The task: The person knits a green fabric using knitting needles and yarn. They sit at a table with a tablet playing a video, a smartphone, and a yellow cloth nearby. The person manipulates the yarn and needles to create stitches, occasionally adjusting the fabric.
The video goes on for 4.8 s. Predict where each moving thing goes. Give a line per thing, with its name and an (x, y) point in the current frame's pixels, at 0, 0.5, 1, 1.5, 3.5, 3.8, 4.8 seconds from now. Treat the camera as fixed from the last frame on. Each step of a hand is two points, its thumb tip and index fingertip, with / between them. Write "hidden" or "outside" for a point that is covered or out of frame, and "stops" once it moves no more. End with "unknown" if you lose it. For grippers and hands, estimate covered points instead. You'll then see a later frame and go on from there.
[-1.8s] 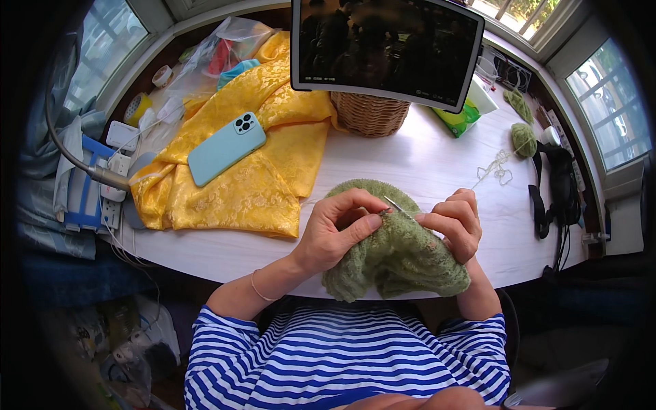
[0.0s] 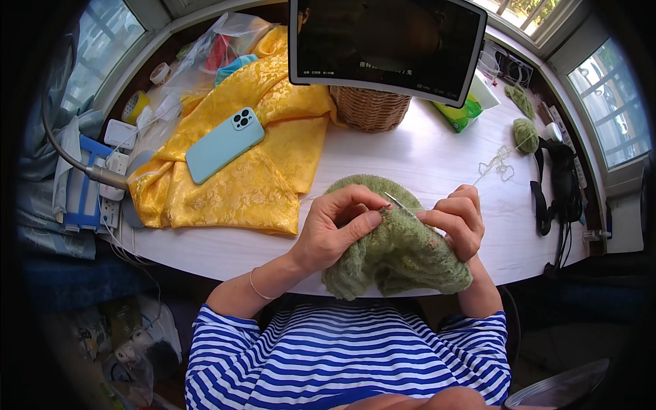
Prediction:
green knitted fabric: (396, 244) (393, 245) (392, 249) (390, 252) (395, 251) (393, 258) (398, 248)
metal circular knitting needles: (400, 204) (400, 199) (397, 207) (405, 220) (398, 211) (403, 228) (407, 204)
right hand: (411, 236)/(421, 211) (412, 237)/(425, 208) (412, 240)/(422, 215) (391, 254)/(409, 194) (406, 240)/(419, 216) (395, 258)/(391, 206) (416, 240)/(434, 213)

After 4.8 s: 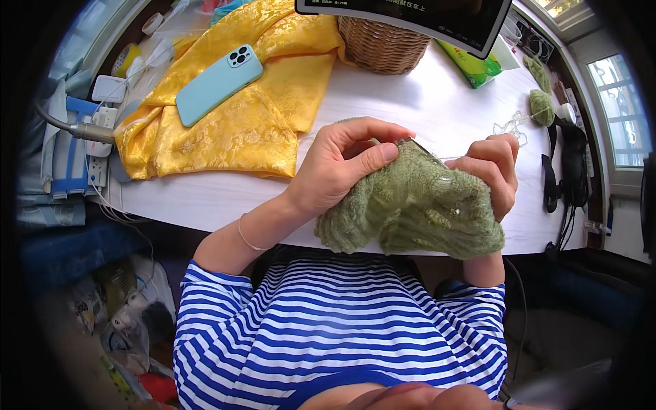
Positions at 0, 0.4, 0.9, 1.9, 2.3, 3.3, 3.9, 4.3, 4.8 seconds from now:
green knitted fabric: (410, 198) (408, 201) (400, 207) (400, 212) (398, 219) (403, 199) stops
metal circular knitting needles: (422, 149) (415, 152) (415, 165) (421, 164) (427, 176) (414, 147) (406, 146) (391, 161) (406, 146)
left hand: (395, 151)/(409, 141) (395, 158)/(410, 149) (403, 177)/(415, 173) (403, 174)/(412, 168) (407, 187)/(421, 180) (394, 154)/(404, 145) (386, 150)/(394, 131) (398, 169)/(410, 162) (385, 144)/(396, 131)
right hand: (430, 190)/(452, 162) (420, 193)/(438, 162) (425, 200)/(422, 155) (422, 215)/(423, 146) (410, 213)/(415, 157) (417, 179)/(431, 158) (416, 189)/(428, 156) (409, 194)/(419, 171) (419, 193)/(439, 164)

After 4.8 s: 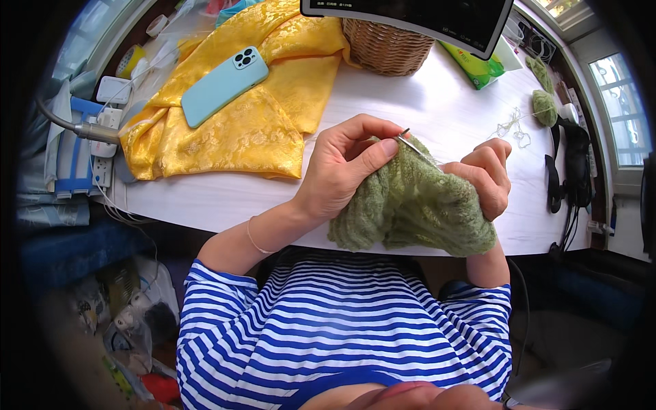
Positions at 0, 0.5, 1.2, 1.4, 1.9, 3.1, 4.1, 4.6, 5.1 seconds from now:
metal circular knitting needles: (412, 147) (415, 147) (414, 144) (413, 146) (415, 148) (399, 170) (412, 138) (414, 148) (413, 157)
left hand: (391, 144)/(401, 131) (402, 162)/(409, 153) (396, 156)/(404, 132) (392, 150)/(402, 132) (394, 150)/(405, 136) (401, 166)/(410, 160) (394, 149)/(402, 141) (401, 163)/(408, 153) (407, 174)/(421, 163)
right hand: (425, 192)/(444, 163) (416, 189)/(435, 160) (424, 190)/(438, 157) (422, 194)/(435, 159) (429, 195)/(452, 168) (415, 198)/(423, 168) (425, 183)/(442, 160) (426, 182)/(439, 150) (422, 194)/(435, 165)

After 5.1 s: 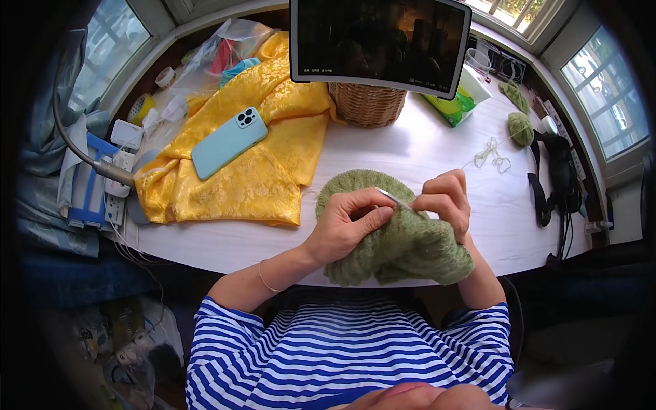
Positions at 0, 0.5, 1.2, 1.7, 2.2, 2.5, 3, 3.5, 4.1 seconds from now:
metal circular knitting needles: (393, 198) (395, 207) (411, 211) (406, 185) (398, 191) (402, 205) (391, 200) (400, 184) (397, 191)
left hand: (388, 213)/(400, 202) (383, 207)/(388, 206) (393, 219)/(403, 207) (384, 200)/(398, 189) (381, 200)/(395, 187) (387, 217)/(400, 209) (377, 194)/(389, 194) (388, 207)/(397, 197) (377, 194)/(391, 180)
right hand: (403, 229)/(411, 202) (403, 219)/(401, 209) (396, 244)/(402, 184) (411, 224)/(422, 190) (405, 227)/(414, 195) (400, 235)/(409, 184) (410, 233)/(410, 199) (410, 213)/(421, 191) (409, 218)/(419, 196)

